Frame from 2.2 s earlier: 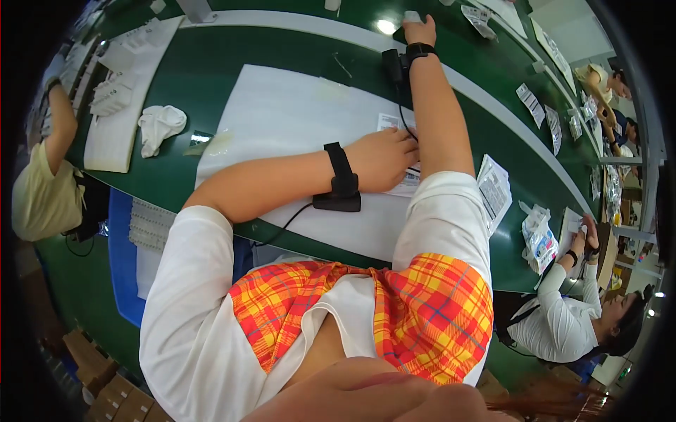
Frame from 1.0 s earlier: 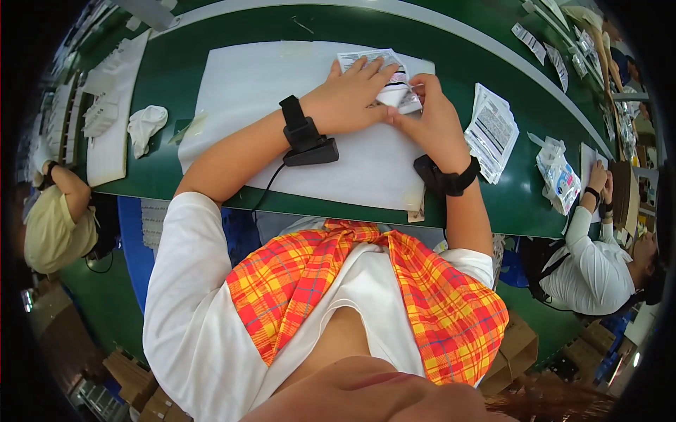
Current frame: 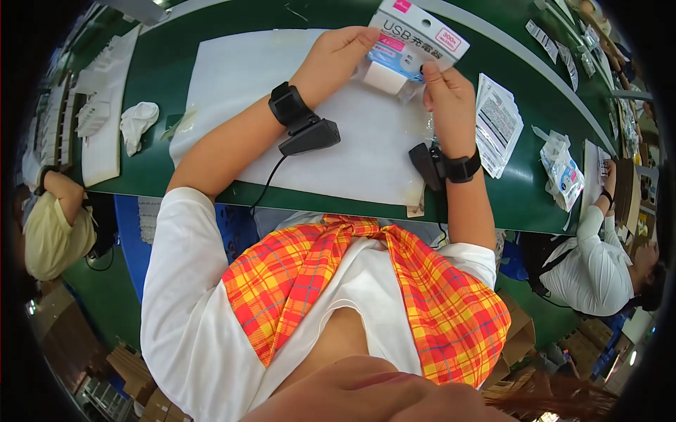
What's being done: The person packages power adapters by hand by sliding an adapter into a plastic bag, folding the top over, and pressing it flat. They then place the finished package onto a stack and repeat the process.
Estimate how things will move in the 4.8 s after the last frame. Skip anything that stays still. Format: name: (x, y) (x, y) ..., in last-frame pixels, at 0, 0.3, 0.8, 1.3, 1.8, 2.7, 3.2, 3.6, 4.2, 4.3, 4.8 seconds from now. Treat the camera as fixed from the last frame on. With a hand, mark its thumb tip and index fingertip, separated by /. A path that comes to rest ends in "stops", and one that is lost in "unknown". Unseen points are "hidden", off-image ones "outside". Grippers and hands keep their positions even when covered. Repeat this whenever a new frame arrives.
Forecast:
printed plastic packaging bag: (410, 50) (401, 84) (401, 81) (400, 84) (397, 83) (501, 0) stops
white power adapter: hidden hidden hidden hidden hidden hidden hidden hidden outside outside (398, 4)
printed plastic packaging bag: hidden hidden hidden hidden hidden (497, 128) (428, 75) (367, 72) (376, 80) (376, 81) (376, 74)
left hand: (378, 40)/(382, 41) (374, 77)/(388, 71) (373, 96)/(394, 85) (375, 105)/(389, 85) (372, 101)/(379, 85) (362, 78)/(361, 71) (365, 48)/(378, 43) (353, 69)/(372, 49) (369, 97)/(380, 73) (370, 93)/(383, 74) (372, 81)/(391, 64)
right hand: (417, 70)/(413, 78) (423, 100)/(416, 85) (392, 117)/(389, 109) (543, 218)/(542, 219) (461, 119)/(471, 101) (512, 82)/(518, 71) (423, 96)/(418, 75) (369, 106)/(357, 94) outside outside (405, 13)/outside

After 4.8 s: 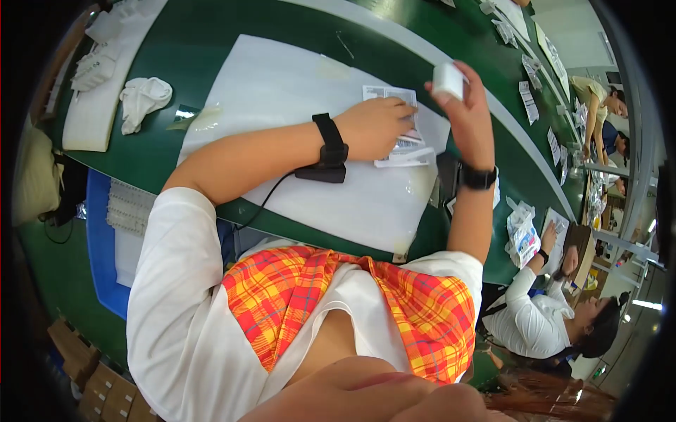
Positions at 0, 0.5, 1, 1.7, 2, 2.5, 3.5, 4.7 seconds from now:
white power adapter: (448, 81) (409, 132) hidden hidden hidden hidden hidden hidden
printed plastic packaging bag: (396, 127) (401, 122) (437, 119) (432, 135) (422, 142) (419, 145) (423, 146) hidden
printed plastic packaging bag: hidden hidden hidden hidden hidden (484, 200) hidden (413, 144)
left hand: (393, 135)/(414, 124) (400, 133)/(414, 110) (423, 126)/(430, 97) (403, 124)/(410, 121) (393, 150)/(410, 143) (388, 149)/(410, 139) (395, 144)/(399, 131) (404, 110)/(424, 108)
right hand: (450, 91)/(452, 69) (403, 147)/(426, 125) (468, 139)/(463, 127) (446, 151)/(442, 139) (402, 175)/(400, 164) (435, 200)/(436, 196) (435, 149)/(445, 125) (401, 145)/(396, 131)

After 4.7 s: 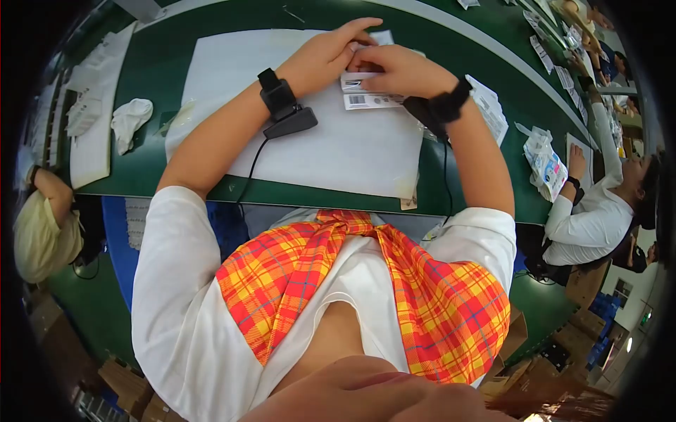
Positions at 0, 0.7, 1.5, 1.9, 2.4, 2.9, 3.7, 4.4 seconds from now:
white power adapter: hidden hidden outside (398, 85) (392, 81) (363, 71) (377, 64) hidden
printed plastic packaging bag: (371, 74) (362, 69) (356, 70) (356, 74) (367, 70) (374, 45) (389, 29) (379, 80)
left hand: (355, 50)/(375, 41) (357, 101)/(371, 77) (367, 93)/(376, 83) (367, 96)/(373, 85) (377, 88)/(388, 59) (378, 53)/(374, 46) (366, 25)/(374, 25) (364, 102)/(381, 96)
right hand: (368, 86)/(360, 75) (411, 170)/(381, 137) outside (399, 108)/(411, 67) (389, 93)/(399, 75) (427, 60)/(419, 60) (421, 57)/(410, 52) (385, 123)/(373, 117)

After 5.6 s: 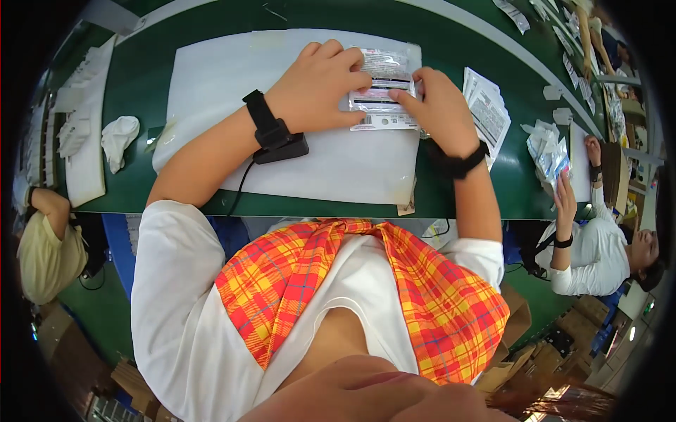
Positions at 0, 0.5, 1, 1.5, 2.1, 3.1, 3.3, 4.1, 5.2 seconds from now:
printed plastic packaging bag: (383, 90) (442, 43) (489, 12) stops
white power adapter: hidden hidden hidden hidden hidden (358, 110) (368, 89) (367, 99) (347, 81)
printed plastic packaging bag: (485, 116) (485, 116) (424, 88) (353, 88) (386, 86) (350, 66) (352, 66) (358, 75) (355, 66)
left hand: (354, 103)/(354, 87) (353, 81)/(349, 71) (363, 68)/(367, 53) (338, 97)/(356, 61) (366, 94)/(382, 77) (364, 81)/(370, 61) (373, 103)/(369, 61) (375, 114)/(370, 49) (352, 93)/(359, 47)
right hand: (410, 88)/(421, 82) (481, 54)/(483, 51) (421, 102)/(420, 91) (367, 167)/(349, 140) outside (368, 123)/(383, 86) (372, 115)/(383, 81) (385, 90)/(387, 80) (376, 89)/(374, 85)

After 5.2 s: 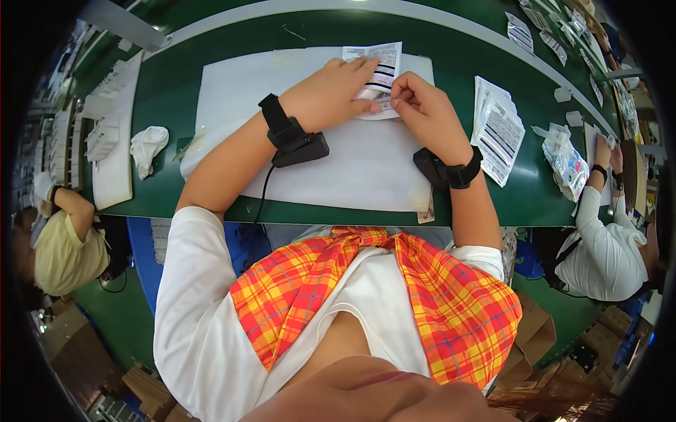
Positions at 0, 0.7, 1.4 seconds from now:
printed plastic packaging bag: (375, 80) (400, 64) (393, 81)
left hand: (374, 107)/(379, 62) (376, 75)/(382, 63) (371, 85)/(377, 83)
right hand: (397, 102)/(394, 98) (450, 79)/(440, 62) (431, 98)/(424, 86)

